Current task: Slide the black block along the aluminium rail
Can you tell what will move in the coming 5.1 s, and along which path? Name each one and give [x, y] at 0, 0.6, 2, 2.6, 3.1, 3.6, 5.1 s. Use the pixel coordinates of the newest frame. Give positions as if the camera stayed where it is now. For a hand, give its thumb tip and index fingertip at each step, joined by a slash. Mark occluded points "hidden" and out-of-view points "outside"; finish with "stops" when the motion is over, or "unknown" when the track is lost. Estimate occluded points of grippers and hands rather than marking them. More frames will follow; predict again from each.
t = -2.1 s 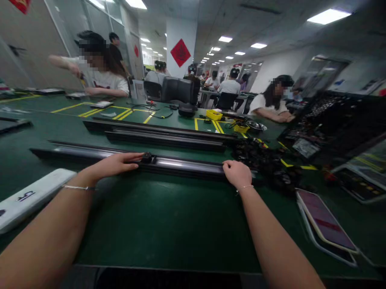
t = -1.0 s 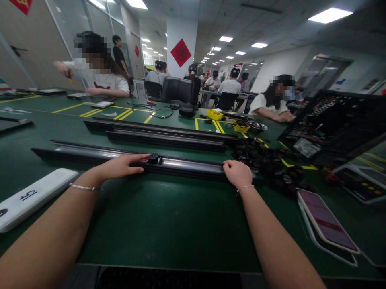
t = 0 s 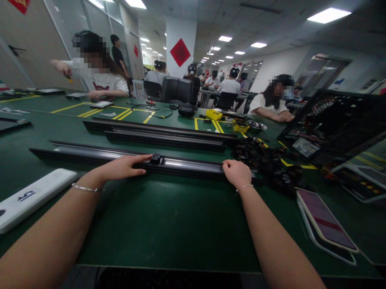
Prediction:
small black slider block: [156, 159] [160, 160] [165, 160] [169, 161] [173, 162] [174, 161] [178, 162]
left hand: [146, 171]/[151, 155] [148, 172]/[154, 155] [155, 173]/[161, 156] [157, 175]/[164, 157] [161, 178]/[168, 160] [161, 178]/[169, 161] [167, 178]/[174, 166]
right hand: [226, 163]/[222, 165] [226, 164]/[222, 165] [226, 164]/[223, 165] [226, 163]/[222, 165] [226, 164]/[222, 165] [226, 163]/[222, 165] [218, 163]/[214, 161]

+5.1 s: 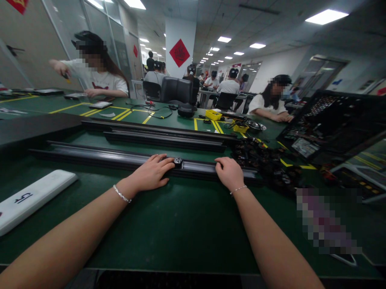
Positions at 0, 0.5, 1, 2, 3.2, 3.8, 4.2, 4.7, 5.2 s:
small black slider block: [178, 163] [178, 162] [180, 162] [183, 164] [191, 164] [193, 165] [195, 165] [197, 165] [198, 166]
right hand: [219, 163]/[214, 162] [188, 176]/[181, 167] [189, 176]/[181, 167] [193, 177]/[186, 168] [202, 177]/[193, 169] [205, 177]/[196, 169] [208, 176]/[198, 170] [210, 176]/[200, 170] [211, 176]/[201, 170]

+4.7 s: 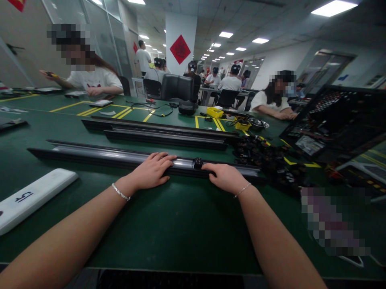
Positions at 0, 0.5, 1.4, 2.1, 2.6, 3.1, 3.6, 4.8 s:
small black slider block: [198, 163] [199, 164] [205, 165] [209, 165] [211, 166] [213, 164] [215, 163] [219, 164]
right hand: [211, 175]/[201, 168] [212, 174]/[202, 169] [215, 174]/[208, 171] [217, 174]/[212, 173] [218, 174]/[215, 174] [208, 162]/[208, 162] [210, 163]/[211, 162] [213, 164]/[218, 163]

